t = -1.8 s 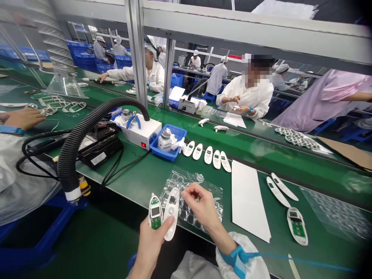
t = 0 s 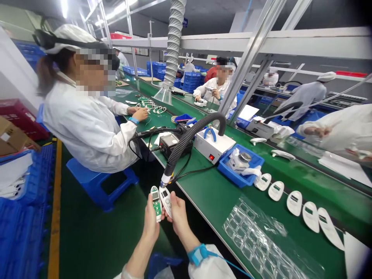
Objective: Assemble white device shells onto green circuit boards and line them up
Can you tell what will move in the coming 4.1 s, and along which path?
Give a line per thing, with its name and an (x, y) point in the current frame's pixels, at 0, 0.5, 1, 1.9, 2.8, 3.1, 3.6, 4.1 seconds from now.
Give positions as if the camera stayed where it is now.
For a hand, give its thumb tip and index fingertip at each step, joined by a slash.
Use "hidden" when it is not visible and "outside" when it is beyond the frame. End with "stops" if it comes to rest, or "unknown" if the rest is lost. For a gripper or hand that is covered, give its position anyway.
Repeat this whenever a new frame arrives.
white device body with green circuit board: (156, 204) (155, 214) (173, 234) (228, 256) outside outside outside outside
white front shell with display window: (166, 201) (172, 214) (236, 264) outside hidden hidden hidden hidden
left hand: (154, 192)/(162, 202) (153, 202)/(163, 211) (174, 222)/(177, 219) (249, 274)/(241, 258) outside outside outside outside
right hand: (171, 189)/(164, 204) (175, 198)/(166, 213) (215, 242)/(196, 244) outside/(236, 272) outside outside outside outside

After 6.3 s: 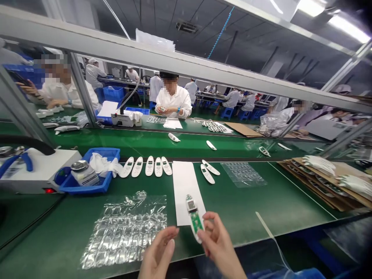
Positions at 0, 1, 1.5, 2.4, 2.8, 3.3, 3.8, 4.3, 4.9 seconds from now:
white device body with green circuit board: (195, 218) (111, 244) (103, 253) hidden hidden outside outside outside outside
white front shell with display window: (207, 174) (207, 174) (207, 174) (207, 173) (183, 200) (94, 261) (82, 273) (99, 268) outside
left hand: (174, 238)/(176, 230) (121, 233)/(125, 234) (112, 240)/(121, 236) unknown
right hand: (198, 227)/(202, 221) (126, 208)/(129, 214) (140, 185)/(145, 190) (205, 169)/(205, 166) (184, 186)/(181, 178) (123, 206)/(122, 209) (116, 213)/(116, 218) (103, 241)/(109, 244) outside/(84, 267)

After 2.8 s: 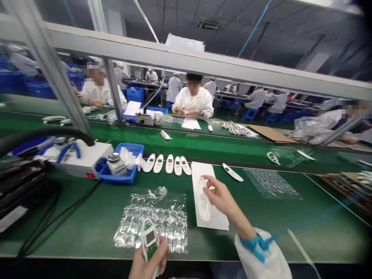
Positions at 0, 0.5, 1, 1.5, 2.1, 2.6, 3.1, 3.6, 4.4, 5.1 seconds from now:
white device body with green circuit board: hidden (107, 259) (98, 265) (112, 260) outside outside outside outside outside outside
white front shell with display window: (203, 200) (124, 241) (115, 249) (128, 248) (110, 262) outside outside outside outside outside
right hand: (205, 186)/(201, 179) (146, 197)/(145, 200) (142, 202)/(142, 206) (133, 225)/(137, 228) (109, 251)/(119, 244) outside outside outside outside outside/(134, 271)

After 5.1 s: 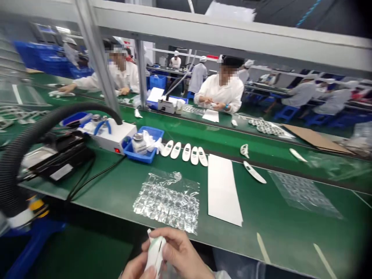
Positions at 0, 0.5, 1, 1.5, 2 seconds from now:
white device body with green circuit board: (153, 254) (189, 218) (211, 197) (208, 214) (203, 216)
white front shell with display window: (161, 256) (195, 220) (215, 199) (211, 214) (206, 215)
right hand: (163, 247)/(152, 234) (221, 211)/(215, 208) (224, 203)/(224, 206) (220, 203)/(221, 209) (211, 201)/(211, 206)

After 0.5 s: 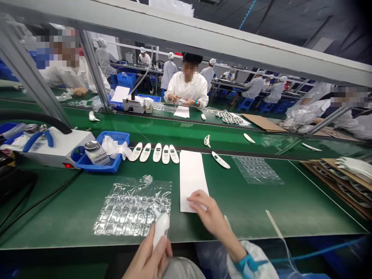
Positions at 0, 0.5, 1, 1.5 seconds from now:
white device body with green circuit board: (154, 224) (178, 194) (174, 213) (169, 217)
white front shell with display window: (160, 224) (182, 195) (177, 213) (172, 216)
right hand: (187, 206)/(182, 205) (194, 196)/(193, 199) (183, 200)/(184, 205) (175, 200)/(176, 205)

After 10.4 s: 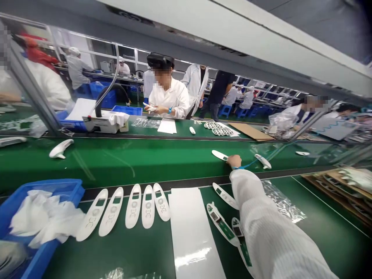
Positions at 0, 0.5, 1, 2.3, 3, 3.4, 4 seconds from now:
white front shell with display window: (221, 156) outside hidden hidden hidden hidden hidden
right hand: (224, 151)/(225, 152) outside outside unknown

